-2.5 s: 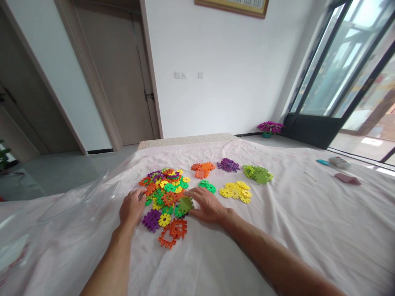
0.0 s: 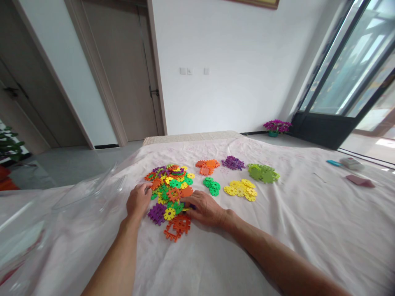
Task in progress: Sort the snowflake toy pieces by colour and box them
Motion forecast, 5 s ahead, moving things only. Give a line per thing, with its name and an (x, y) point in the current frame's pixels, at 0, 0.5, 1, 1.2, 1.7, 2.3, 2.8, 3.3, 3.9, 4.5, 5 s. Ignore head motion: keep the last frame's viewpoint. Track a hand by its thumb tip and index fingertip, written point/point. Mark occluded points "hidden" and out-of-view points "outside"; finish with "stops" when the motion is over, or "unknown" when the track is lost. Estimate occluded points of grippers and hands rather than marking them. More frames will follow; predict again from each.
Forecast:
yellow snowflake piece: (186, 210) (214, 181) hidden hidden hidden hidden hidden hidden hidden hidden hidden
green snowflake piece: (184, 207) (213, 180) hidden hidden hidden hidden hidden hidden hidden hidden hidden
orange square piece: (182, 223) (182, 223) (182, 223) (182, 223) (182, 223) (182, 223) (182, 230) (199, 187) (211, 165) hidden hidden
orange hollow square frame piece: (173, 232) (173, 232) (173, 232) (173, 232) (173, 232) (173, 232) (173, 232) (173, 232) (173, 232) (174, 231) (194, 177)
right hand: (186, 212)/(180, 203) (216, 177)/(212, 178) (213, 184)/(211, 185) (190, 206)/(182, 199) (193, 194)/(187, 192) (191, 205)/(189, 203) (185, 252)/(175, 225) (202, 182)/(201, 190) (217, 167)/(217, 162) (179, 244)/(170, 228) (195, 181)/(192, 179)

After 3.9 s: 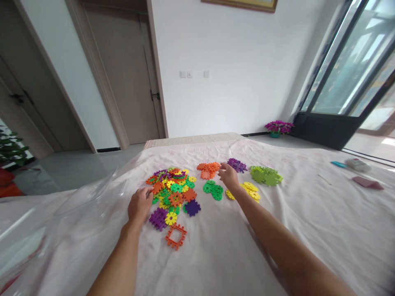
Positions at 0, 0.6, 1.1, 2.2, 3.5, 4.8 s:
orange hollow square frame piece: (176, 236) (176, 237) (195, 181) hidden hidden hidden
dark purple gear piece: (193, 208) (193, 208) (193, 208) (192, 205) hidden (232, 165)
orange spoked gear piece: (177, 199) (177, 199) (177, 199) (177, 199) (177, 199) (204, 175)
right hand: (218, 170)/(218, 165) (181, 251)/(172, 234) (196, 184)/(193, 183) (193, 212)/(189, 206) unknown

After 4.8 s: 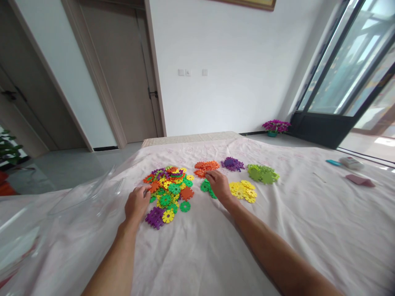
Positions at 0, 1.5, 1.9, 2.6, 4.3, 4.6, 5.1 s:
orange solid gear piece: (186, 194) (190, 197) (193, 191) (204, 175) hidden hidden hidden
light purple gear piece: hidden hidden (185, 191) (185, 191) hidden (241, 168) (241, 168)
right hand: (206, 175)/(203, 175) (191, 200)/(190, 191) (194, 197)/(188, 188) (203, 178)/(205, 169) unknown

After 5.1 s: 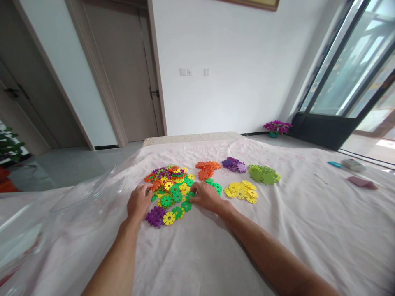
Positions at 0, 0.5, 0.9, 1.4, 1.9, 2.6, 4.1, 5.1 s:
green snowflake piece: (186, 206) (187, 206) (203, 194) (203, 195) (202, 199) hidden hidden hidden
green snowflake piece: (190, 197) (190, 201) (204, 188) (204, 190) (203, 191) hidden hidden hidden
green snowflake piece: (177, 212) (177, 212) (177, 212) (177, 212) (177, 212) (177, 212) (227, 188) (209, 191)
left hand: (150, 190)/(153, 186) (150, 190)/(153, 186) (149, 190)/(153, 186) (168, 185)/(169, 180) (198, 188)/(196, 180) (151, 187)/(153, 181) (151, 191)/(151, 185) (151, 191)/(151, 185)
right hand: (190, 199)/(191, 193) (189, 212)/(187, 202) (206, 193)/(206, 191) (202, 196)/(202, 189) (203, 195)/(203, 191) (190, 207)/(190, 204) (225, 188)/(225, 186) (208, 192)/(205, 186)

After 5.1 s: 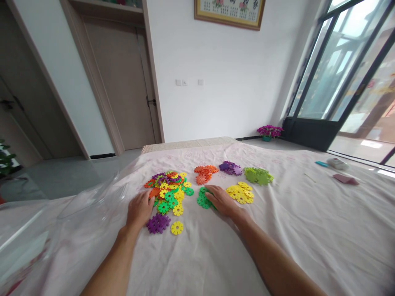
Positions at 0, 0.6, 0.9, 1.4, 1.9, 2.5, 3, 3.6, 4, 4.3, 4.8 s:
yellow snowflake piece: (188, 185) (188, 185) (186, 184) (190, 183) (225, 188) hidden hidden hidden hidden hidden hidden
green snowflake piece: (189, 192) (189, 192) (189, 192) (189, 192) (189, 192) (189, 192) (187, 190) (202, 193) hidden hidden hidden
yellow snowflake piece: hidden hidden hidden hidden hidden hidden hidden (179, 204) (179, 205) (177, 209) (192, 195)
right hand: (207, 194)/(203, 189) (189, 185)/(187, 184) (189, 185)/(187, 183) (192, 183)/(191, 180) (223, 185)/(224, 186) (203, 191)/(197, 186) (188, 196)/(183, 185) (203, 187)/(201, 185) (179, 211)/(179, 204) (178, 215)/(177, 206) (194, 192)/(192, 193)

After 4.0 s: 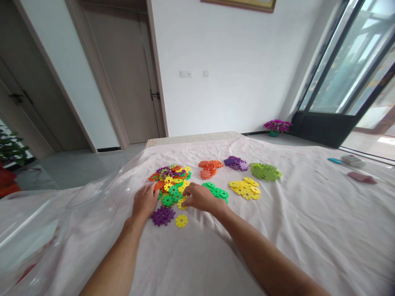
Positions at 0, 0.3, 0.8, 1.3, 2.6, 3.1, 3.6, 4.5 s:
yellow snowflake piece: (183, 199) (181, 202) (197, 189) hidden hidden hidden hidden hidden
yellow snowflake piece: hidden hidden (184, 191) (184, 191) (214, 182) hidden hidden hidden
right hand: (183, 205)/(184, 198) (183, 209)/(182, 200) (199, 187)/(197, 187) unknown

